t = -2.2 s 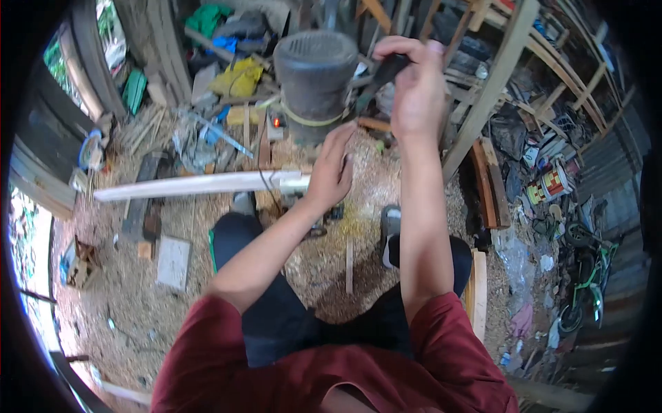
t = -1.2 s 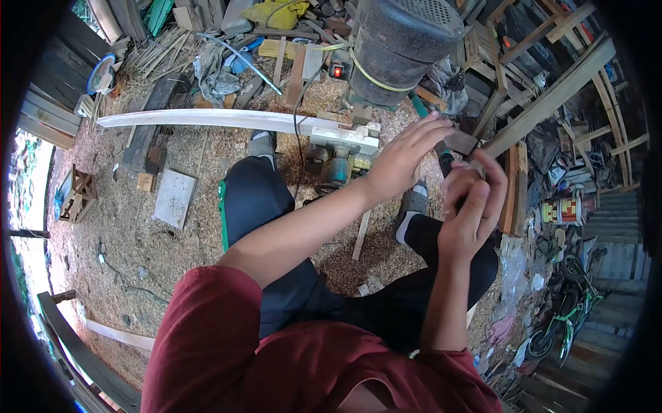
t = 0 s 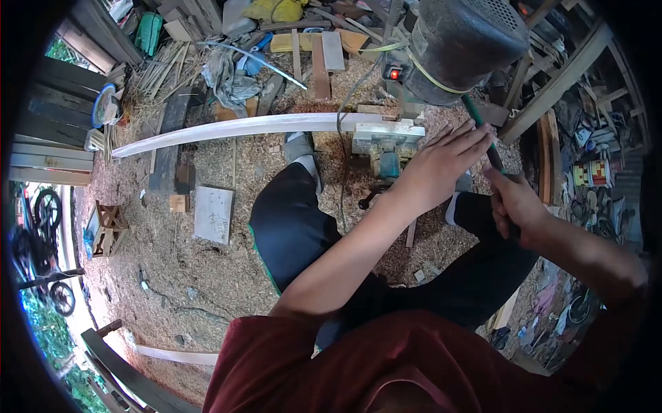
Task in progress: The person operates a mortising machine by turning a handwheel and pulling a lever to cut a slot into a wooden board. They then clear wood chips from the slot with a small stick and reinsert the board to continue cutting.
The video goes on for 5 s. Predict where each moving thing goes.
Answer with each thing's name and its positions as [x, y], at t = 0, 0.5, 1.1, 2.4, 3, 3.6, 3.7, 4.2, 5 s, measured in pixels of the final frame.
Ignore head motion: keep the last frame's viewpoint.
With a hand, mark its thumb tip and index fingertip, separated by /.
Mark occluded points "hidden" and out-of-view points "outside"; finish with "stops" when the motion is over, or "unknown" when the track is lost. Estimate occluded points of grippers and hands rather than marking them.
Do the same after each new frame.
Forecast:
green lever with black grip: [490, 148] [480, 157] [454, 155] [487, 159] [519, 56] [511, 55] stops
left hand: [452, 167]/[490, 138] [454, 164]/[487, 158] [422, 185]/[432, 182] [392, 174]/[399, 172] [372, 161]/[364, 164] [362, 176]/[363, 183] [362, 174]/[361, 188] [356, 172]/[355, 188] [349, 176]/[363, 174]
right hand: [486, 167]/[498, 199] [498, 172]/[482, 202] [458, 185]/[446, 203] [498, 191]/[487, 180] [581, 78]/[542, 45] [435, 170]/[428, 170] [430, 177]/[425, 175] [428, 183]/[424, 180] [423, 226]/[418, 209]

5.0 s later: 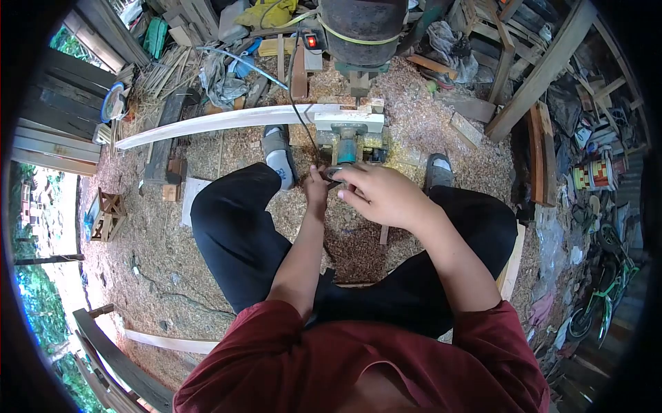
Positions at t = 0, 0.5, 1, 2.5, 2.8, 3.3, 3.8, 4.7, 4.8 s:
green lever with black grip: [429, 19] [429, 19] [429, 19] [444, 68] [439, 67] [433, 70] [423, 92] [419, 103] [415, 109]
left hand: [312, 165]/[329, 165] [312, 165]/[327, 174] [312, 146]/[320, 144] [417, 144]/[420, 139] [407, 163]/[410, 157] [406, 150]/[412, 123] [397, 166]/[401, 126] [376, 122]/[410, 86] [374, 126]/[408, 95]
right hand: [343, 195]/[340, 179] [357, 197]/[353, 177] [370, 194]/[367, 174] [567, 63]/[451, 55] [530, 36]/[463, 63] [521, 66]/[461, 82] [466, 115]/[441, 100] [409, 131]/[426, 148] [404, 143]/[420, 162]

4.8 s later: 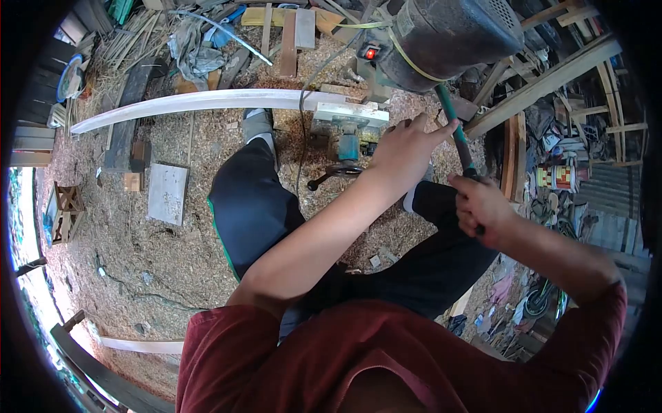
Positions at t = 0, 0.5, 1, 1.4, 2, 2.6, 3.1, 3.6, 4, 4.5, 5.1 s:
green lever with black grip: [459, 138] [424, 147] [404, 138] [404, 135] [494, 147] [479, 48] hidden hidden hidden hidden hidden
small thin wooden stick: [374, 210] [374, 210] [374, 210] [374, 210] [374, 210] [374, 210] [374, 210] [408, 170] [360, 132] [390, 131] [354, 114]
left hand: [415, 144]/[456, 124] [390, 160]/[410, 144] [374, 185]/[387, 170] [373, 191]/[389, 178] [357, 141]/[366, 142] [358, 150]/[370, 147] [355, 202]/[368, 195] [352, 197]/[361, 189] [338, 176]/[343, 172] [340, 184]/[342, 177] [347, 191]/[345, 183]
right hand: [451, 172]/[464, 194] [428, 175]/[412, 199] [398, 171]/[392, 180] [399, 171]/[393, 178] [535, 168]/[506, 175] [465, 108]/[452, 99] [368, 206]/[375, 206] [394, 183]/[402, 177] [371, 156]/[375, 137] [377, 151]/[384, 133] [358, 135]/[355, 117]

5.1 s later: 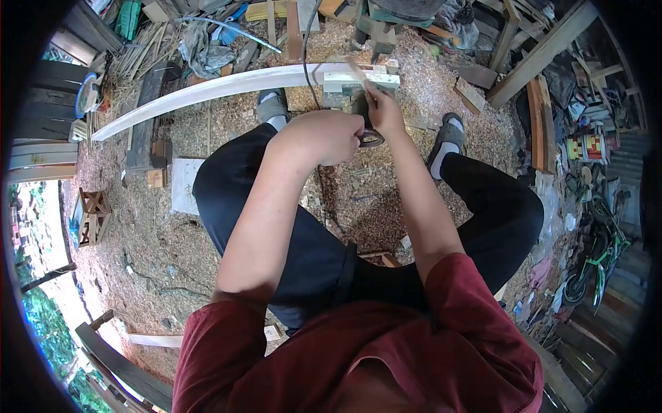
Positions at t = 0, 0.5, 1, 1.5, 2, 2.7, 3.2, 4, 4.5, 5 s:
small thin wooden stick: [359, 76] [384, 97] [373, 84] [374, 76] [373, 68] [377, 75] [378, 73] [342, 79] [394, 96] [388, 92]
left hand: [352, 143]/[351, 137] [355, 148]/[351, 142] [362, 151]/[357, 144] [370, 155]/[362, 147] [379, 157]/[369, 149] [381, 161]/[374, 149] [383, 161]/[375, 152] [349, 167]/[335, 168] [358, 170]/[344, 168] [345, 157]/[333, 155]
right hand: [368, 99]/[363, 81] [392, 126]/[397, 113] [386, 109]/[384, 97] [395, 93]/[391, 90] [402, 81]/[402, 81] [408, 92]/[399, 85] [411, 87]/[407, 86] [355, 101]/[358, 89] [399, 124]/[404, 113] [389, 117]/[394, 106]

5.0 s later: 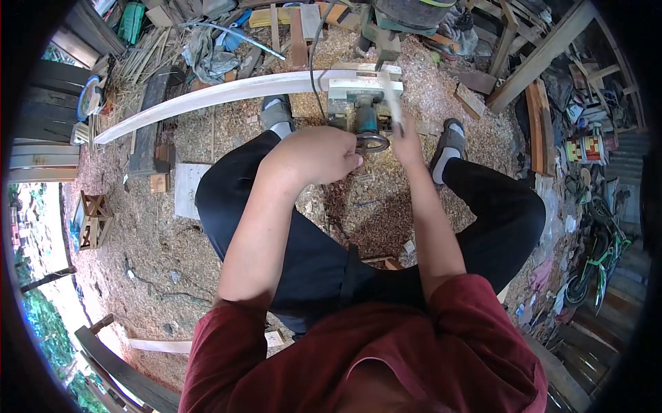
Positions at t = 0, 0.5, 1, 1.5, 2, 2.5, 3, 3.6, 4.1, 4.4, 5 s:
small thin wooden stick: [392, 98] [373, 185] stops
left hand: [354, 161]/[341, 159] [338, 11]/[308, 11] outside outside/[310, 1] [338, 115]/[350, 131] [337, 121]/[346, 124] [343, 117]/[342, 123] [337, 114]/[338, 115] [317, 118]/[331, 120] [313, 117]/[329, 120] [349, 86]/[357, 88]
right hand: [393, 123]/[398, 113] [404, 145]/[413, 138] [384, 147]/[392, 135] [366, 144]/[383, 133] [358, 132]/[371, 143] [361, 129]/[373, 143] [375, 130]/[378, 141] [383, 129]/[377, 130] [386, 146]/[388, 152] [385, 127]/[384, 127] [381, 140]/[392, 127]

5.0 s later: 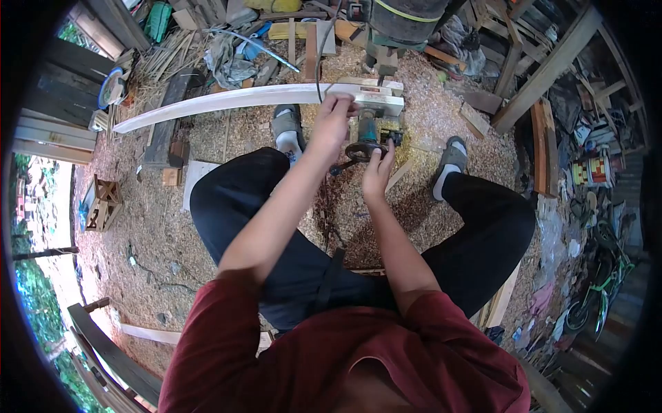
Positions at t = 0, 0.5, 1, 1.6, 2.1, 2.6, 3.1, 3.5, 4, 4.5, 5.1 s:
metal handwheel: [365, 152] hidden hidden hidden hidden [339, 127] stops
long pale wooden board: [253, 96] [253, 96] [278, 100] [281, 103] [270, 104] [271, 103] [270, 103] [273, 103] [272, 103] [267, 103] [266, 105]
left hand: [345, 96]/[354, 98] [288, 88]/[292, 88] [308, 104]/[314, 76] [303, 103]/[313, 76] [289, 91]/[289, 79] [282, 90]/[282, 81] [283, 89]/[283, 78] [291, 89]/[291, 78] [289, 89]/[288, 80] [283, 88]/[283, 79] [279, 92]/[278, 83]
right hand: [378, 150]/[390, 139] [351, 114]/[354, 101] [346, 114]/[346, 87] [339, 111]/[333, 91] [335, 99]/[332, 91] [319, 89]/[312, 78] [315, 88]/[309, 79] [321, 88]/[317, 78] [321, 88]/[316, 80] [311, 90]/[307, 79] [301, 91]/[298, 82]

